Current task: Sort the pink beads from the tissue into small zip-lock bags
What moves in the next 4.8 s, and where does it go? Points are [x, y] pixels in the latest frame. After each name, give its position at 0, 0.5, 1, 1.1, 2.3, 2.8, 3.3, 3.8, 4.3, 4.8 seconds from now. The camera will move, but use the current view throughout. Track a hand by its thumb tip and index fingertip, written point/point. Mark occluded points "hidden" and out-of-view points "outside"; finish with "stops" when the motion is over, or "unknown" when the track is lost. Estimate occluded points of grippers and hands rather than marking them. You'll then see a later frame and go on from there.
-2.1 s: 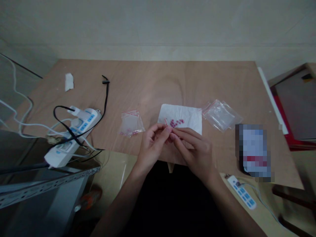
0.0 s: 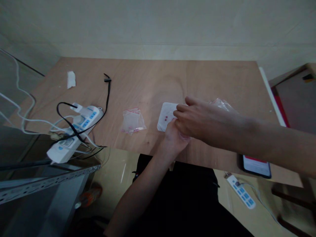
small clear zip-lock bag: hidden hidden [187, 122] [186, 123] [189, 114] [192, 118] [215, 107] hidden hidden hidden

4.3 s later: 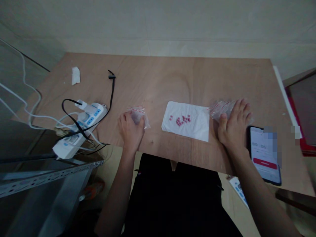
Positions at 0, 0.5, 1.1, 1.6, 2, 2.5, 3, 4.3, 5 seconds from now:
small clear zip-lock bag: [139, 118] [138, 120] [164, 125] [176, 128] [182, 126] [191, 135] [204, 138] [192, 118] [219, 111]
left hand: [142, 116]/[133, 112] [138, 119]/[138, 116] [160, 115]/[166, 122] [179, 123]/[180, 124] [186, 123]/[185, 127] [182, 133]/[180, 140] [189, 130]/[184, 142] [179, 110]/[182, 119] [189, 112]/[185, 115]
right hand: [223, 117]/[239, 98] [225, 117]/[235, 101] [173, 124]/[171, 122] [181, 133]/[179, 126] [185, 132]/[180, 127] [196, 132]/[192, 121] [193, 158]/[190, 121] [225, 70]/[207, 104] [210, 114]/[219, 104]

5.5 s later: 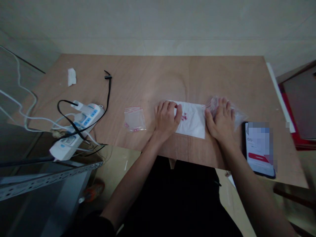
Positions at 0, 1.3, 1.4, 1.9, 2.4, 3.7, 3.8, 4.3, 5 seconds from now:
small clear zip-lock bag: [135, 119] [176, 119] [179, 118] [175, 123] [179, 129] [190, 134] [187, 127] [199, 110] [217, 85]
left hand: [178, 106]/[176, 109] [167, 111]/[167, 114] [170, 112]/[169, 116] [180, 119]/[179, 121] [181, 123]/[182, 128] [178, 126]/[171, 138] [162, 113]/[172, 121] [180, 116]/[184, 113] [182, 102]/[180, 115]
right hand: [206, 111]/[219, 99] [184, 120]/[180, 118] [186, 121]/[181, 118] [179, 132]/[176, 117] [183, 127]/[177, 125] [182, 153]/[182, 124] [180, 141]/[179, 120] [179, 114]/[178, 120] [208, 95]/[211, 75]

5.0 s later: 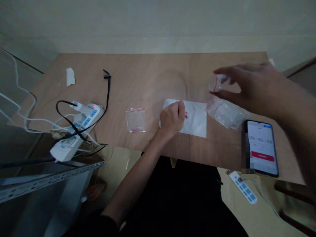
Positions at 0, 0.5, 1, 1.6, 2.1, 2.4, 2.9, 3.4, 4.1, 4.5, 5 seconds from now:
small clear zip-lock bag: [220, 83] [218, 107] hidden hidden hidden hidden hidden hidden hidden hidden hidden
small clear zip-lock bag: [135, 120] [135, 120] [135, 120] [145, 116] [173, 128] [176, 130] [175, 130] [182, 135] [192, 136] [194, 129] [191, 123]
left hand: [183, 101]/[181, 114] [187, 108]/[185, 112] [156, 109]/[147, 104] [143, 109]/[148, 111] [173, 121]/[171, 126] [177, 122]/[178, 121] [178, 122]/[177, 125] [180, 131]/[177, 136] [183, 129]/[177, 139] [177, 110]/[178, 123] unknown
right hand: [210, 94]/[213, 72] [205, 111]/[218, 97] [210, 110]/[237, 90] [207, 112]/[211, 95] [182, 129]/[177, 126] [182, 131]/[177, 123] [178, 135]/[175, 125] [189, 126]/[184, 125] [186, 155]/[184, 120] [189, 143]/[189, 121] unknown

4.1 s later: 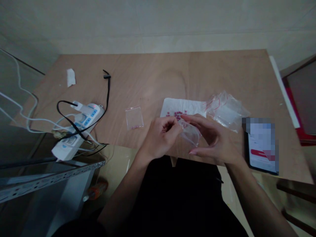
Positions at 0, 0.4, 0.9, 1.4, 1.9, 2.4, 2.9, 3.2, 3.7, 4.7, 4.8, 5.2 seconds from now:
small clear zip-lock bag: [190, 134] [192, 126] [189, 120] [186, 116] [218, 105] hidden hidden hidden hidden hidden hidden hidden
small clear zip-lock bag: [134, 118] [134, 118] [134, 118] [134, 118] [134, 118] [134, 118] [134, 118] [134, 119] [164, 124] [175, 134] [176, 135] [179, 137]
left hand: [181, 127]/[175, 137] [175, 109]/[176, 121] unknown
right hand: [185, 153]/[182, 118] [187, 141]/[187, 119] unknown

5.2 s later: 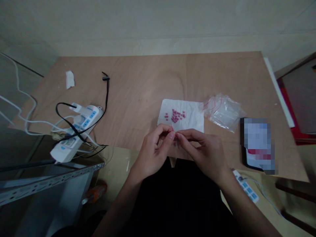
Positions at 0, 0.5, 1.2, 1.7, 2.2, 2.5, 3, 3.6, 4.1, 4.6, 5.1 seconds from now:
small clear zip-lock bag: [174, 137] [176, 137] [181, 135] [195, 119] [209, 103] [234, 104] [223, 107] hidden hidden hidden hidden
bunch of empty zip-lock bags: [223, 111] [223, 111] [223, 111] [223, 111] [223, 111] [223, 111] [223, 111] [218, 105] [220, 99] [170, 110] [134, 118]
left hand: [175, 133]/[176, 137] [166, 136]/[169, 142] [159, 119]/[167, 129] unknown
right hand: [177, 138]/[170, 136] [184, 130]/[181, 132] [173, 148]/[171, 124] [173, 133]/[173, 135] [202, 116]/[202, 89] [223, 104]/[241, 89] [205, 115]/[220, 100] [204, 116]/[214, 98] [217, 108]/[218, 108] unknown

